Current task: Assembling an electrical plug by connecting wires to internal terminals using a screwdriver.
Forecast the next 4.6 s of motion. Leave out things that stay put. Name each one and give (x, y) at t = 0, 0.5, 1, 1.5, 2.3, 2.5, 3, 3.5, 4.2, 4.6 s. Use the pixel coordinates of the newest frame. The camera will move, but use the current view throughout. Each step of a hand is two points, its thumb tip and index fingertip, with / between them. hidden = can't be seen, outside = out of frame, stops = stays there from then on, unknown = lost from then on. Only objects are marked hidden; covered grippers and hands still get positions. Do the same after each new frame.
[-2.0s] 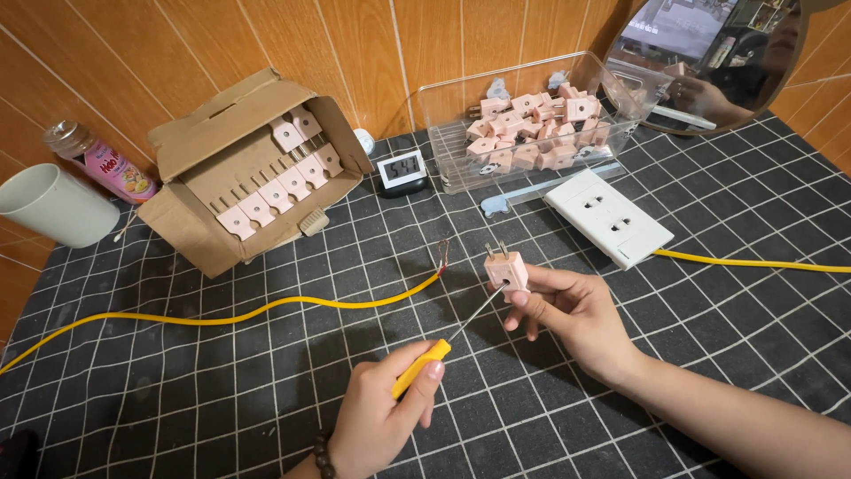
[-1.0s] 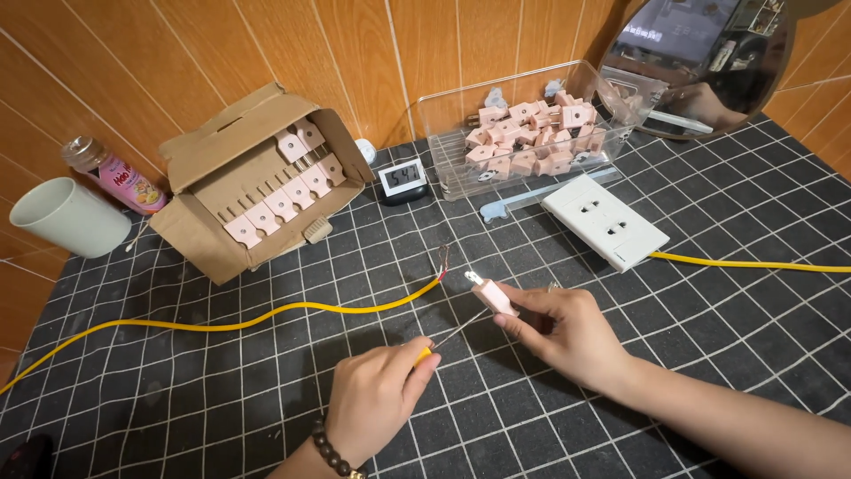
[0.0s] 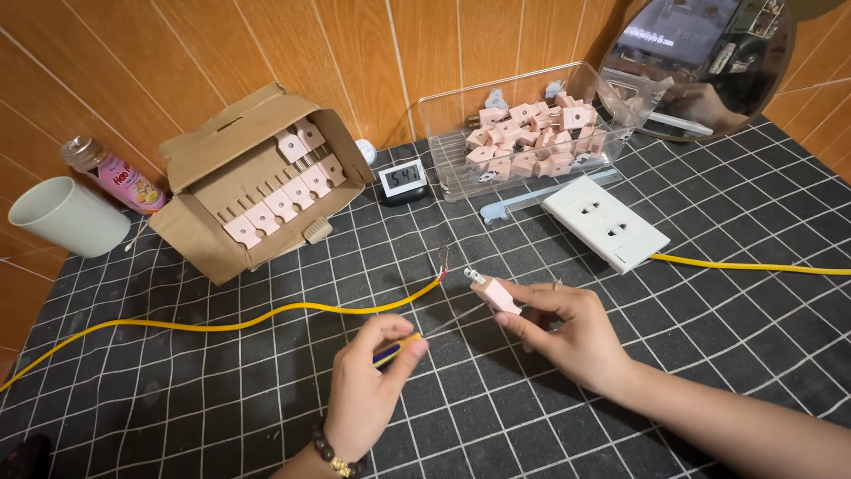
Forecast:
yellow-handled screwdriver: (412, 341) (420, 350) (420, 355) (434, 354) (413, 355) (421, 353) stops
pink two-pin plug: (496, 295) (495, 294) (500, 290) (507, 273) (495, 343) (478, 387) (420, 312) (334, 220) (274, 155) (275, 157)
left hand: (422, 344)/(412, 331) (409, 348)/(412, 339) (428, 356)/(435, 346) (434, 365)/(449, 338) (462, 381)/(449, 341) (473, 402)/(465, 359) (413, 331)/(412, 294) (265, 204)/(283, 175) (275, 198)/(280, 176) (326, 181)/(321, 177)
right hand: (500, 326)/(492, 285) (501, 322)/(492, 285) (506, 317)/(498, 282) (515, 293)/(501, 280) (493, 358)/(488, 335) (485, 396)/(473, 366) (484, 379)/(467, 354) (486, 383)/(473, 380) stops

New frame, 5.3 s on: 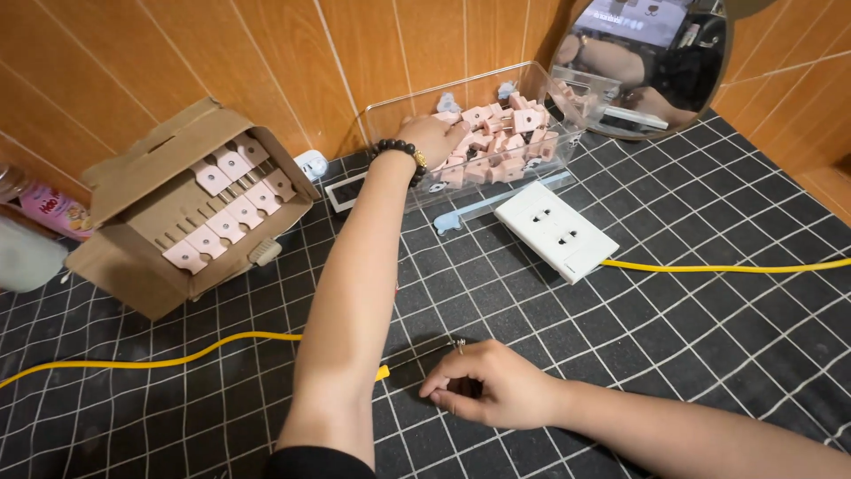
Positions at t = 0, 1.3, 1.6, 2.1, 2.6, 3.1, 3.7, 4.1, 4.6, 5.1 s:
yellow-handled screwdriver: (383, 373) hidden (362, 350) (400, 372) (390, 365) (394, 356) (377, 359) (394, 359) (382, 353) (390, 363)
left hand: (467, 120)/(451, 151) (392, 385)/(409, 346) (336, 345)/(350, 320) (392, 390)/(392, 366) (391, 378)/(378, 372) (375, 370)/(377, 350) (356, 365)/(376, 347) (376, 373)/(378, 350) (379, 375)/(379, 342) (371, 375)/(395, 352)
right hand: (432, 401)/(421, 396) (472, 290)/(433, 293) (476, 284)/(441, 279) (471, 299)/(438, 278) (453, 341)/(440, 302) (449, 337)/(435, 306) (466, 302)/(437, 306) (458, 319)/(446, 295) (458, 314)/(446, 279) (462, 325)/(453, 300)

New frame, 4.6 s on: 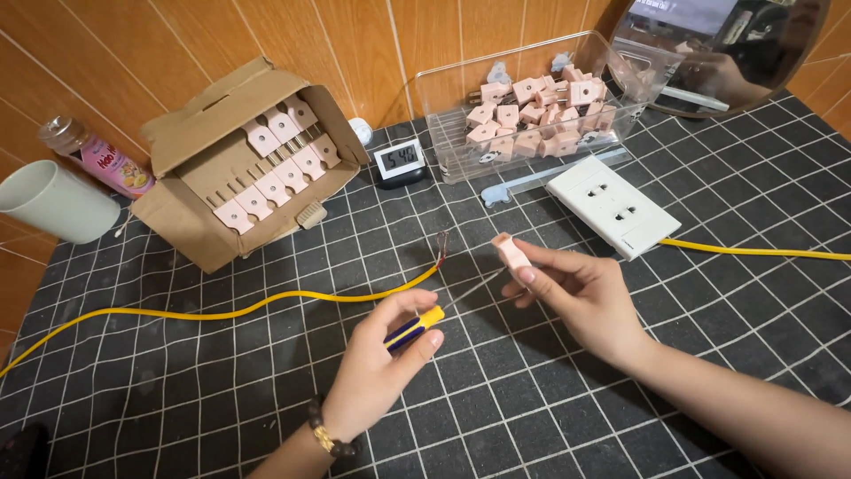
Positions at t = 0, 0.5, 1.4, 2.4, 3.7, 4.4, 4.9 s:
left hand: (438, 333)/(436, 302) (428, 334)/(448, 316) (424, 322)/(442, 317) (433, 335)/(434, 312) (403, 297)/(435, 327) (420, 324)/(423, 286) (420, 316)/(420, 282)
right hand: (521, 278)/(508, 243) (525, 289)/(513, 266) (524, 283)/(516, 252) (539, 260)/(501, 260) (527, 292)/(515, 248) (524, 278)/(510, 247) (521, 279)/(507, 253)

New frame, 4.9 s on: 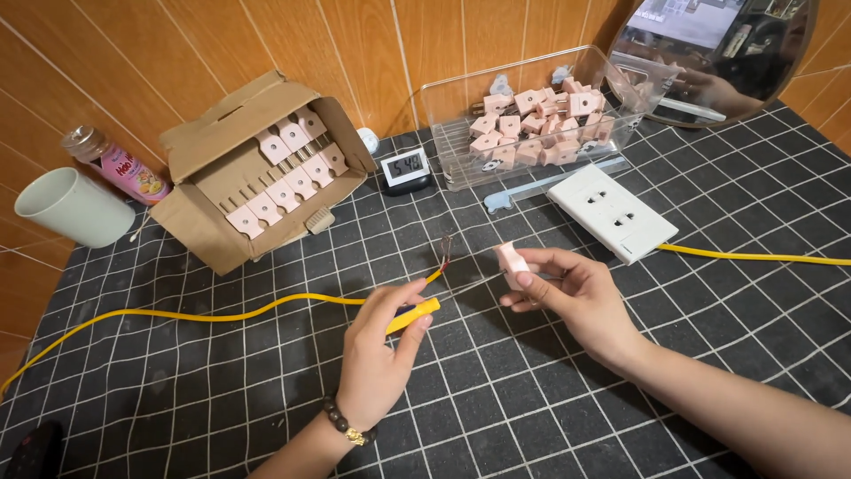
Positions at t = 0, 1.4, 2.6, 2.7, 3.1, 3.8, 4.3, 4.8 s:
left hand: (424, 316)/(424, 283) (433, 330)/(434, 314) (431, 323)/(426, 290) (424, 322)/(424, 288) (424, 320)/(425, 287) (424, 319)/(426, 288) (416, 314)/(429, 296) (418, 316)/(439, 306)

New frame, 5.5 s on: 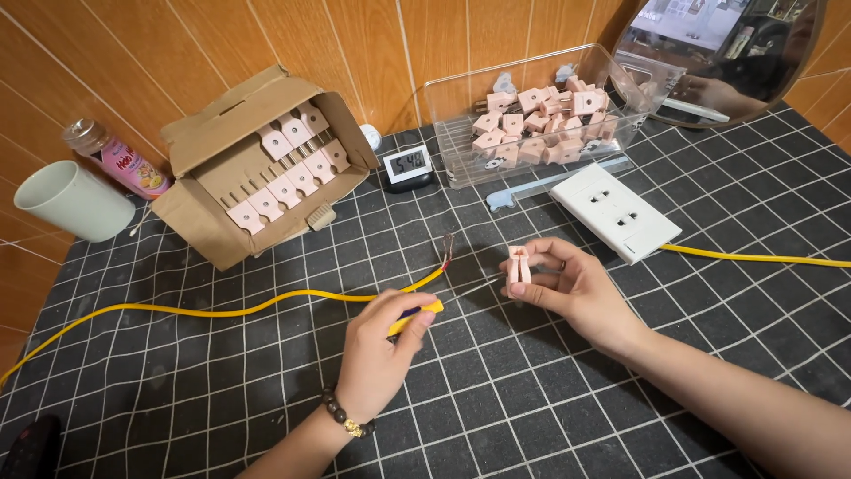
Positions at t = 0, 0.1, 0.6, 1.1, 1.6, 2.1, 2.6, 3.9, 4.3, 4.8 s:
left hand: (428, 314)/(436, 301) (411, 303)/(433, 303) (420, 311)/(425, 296) (437, 331)/(438, 317) (428, 328)/(440, 311) (407, 308)/(424, 300) (413, 307)/(432, 307) (414, 306)/(430, 312) (418, 307)/(428, 306) (409, 304)/(424, 305)
right hand: (516, 292)/(518, 261) (511, 297)/(514, 268) (525, 275)/(507, 242) (527, 275)/(498, 250) (520, 282)/(501, 249) (516, 291)/(504, 257) (516, 292)/(504, 256) (511, 300)/(500, 269) (511, 300)/(503, 271) (524, 286)/(514, 248)

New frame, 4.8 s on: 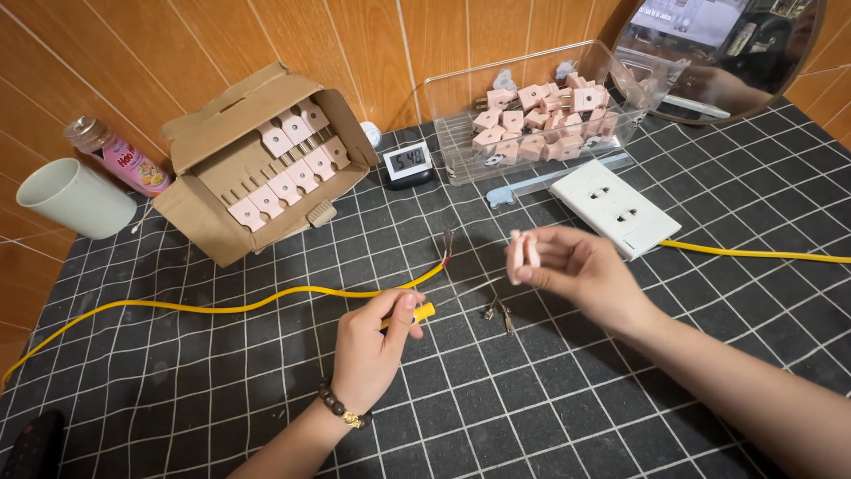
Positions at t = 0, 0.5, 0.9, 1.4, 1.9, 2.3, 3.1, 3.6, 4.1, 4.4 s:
pink two-pin plug: (523, 254) (536, 253) (543, 235) (529, 261) (515, 276) (510, 289) (527, 253) stops
metal plug pin: (508, 321) (508, 321) (508, 321) (508, 321) (508, 321) (508, 321) (508, 321) (508, 321) (509, 335) (504, 340)
right hand: (525, 282)/(514, 244) (532, 273)/(531, 239) (542, 236)/(534, 222) (536, 244)/(533, 228) (515, 295)/(524, 270) (517, 312)/(518, 283) (533, 269)/(535, 246) (512, 320)/(492, 302) (512, 333)/(493, 322) (512, 334)/(502, 326)

